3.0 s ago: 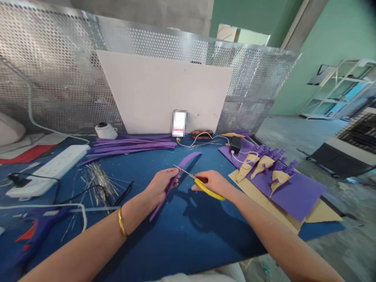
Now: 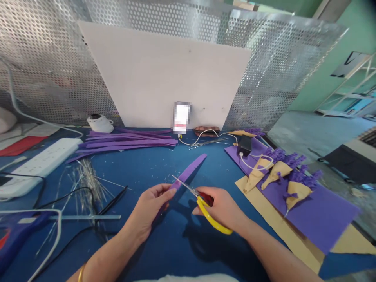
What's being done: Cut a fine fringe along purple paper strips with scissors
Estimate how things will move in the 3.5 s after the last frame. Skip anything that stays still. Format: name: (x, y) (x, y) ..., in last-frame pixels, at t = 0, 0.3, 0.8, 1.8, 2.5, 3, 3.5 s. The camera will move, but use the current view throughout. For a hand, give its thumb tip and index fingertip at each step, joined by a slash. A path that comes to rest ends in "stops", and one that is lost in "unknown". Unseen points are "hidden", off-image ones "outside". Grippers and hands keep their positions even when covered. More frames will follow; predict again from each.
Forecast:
yellow and red handled scissors: (203, 204) (200, 211) (205, 215) (199, 215) (204, 211) (202, 214) (205, 223)
fringed purple paper strip: (176, 185) (175, 194) (177, 197) (175, 197) (177, 198) (174, 197) (170, 194)
left hand: (181, 189)/(178, 190) (177, 195)/(176, 199) (177, 195)/(177, 200) (175, 195)/(173, 204) (177, 196)/(174, 207) (177, 195)/(172, 206) (174, 192)/(171, 200)
right hand: (192, 210)/(197, 206) (191, 217)/(192, 205) (194, 228)/(192, 212) (190, 236)/(192, 226) (203, 213)/(186, 221) (196, 232)/(185, 221) (196, 248)/(194, 230)

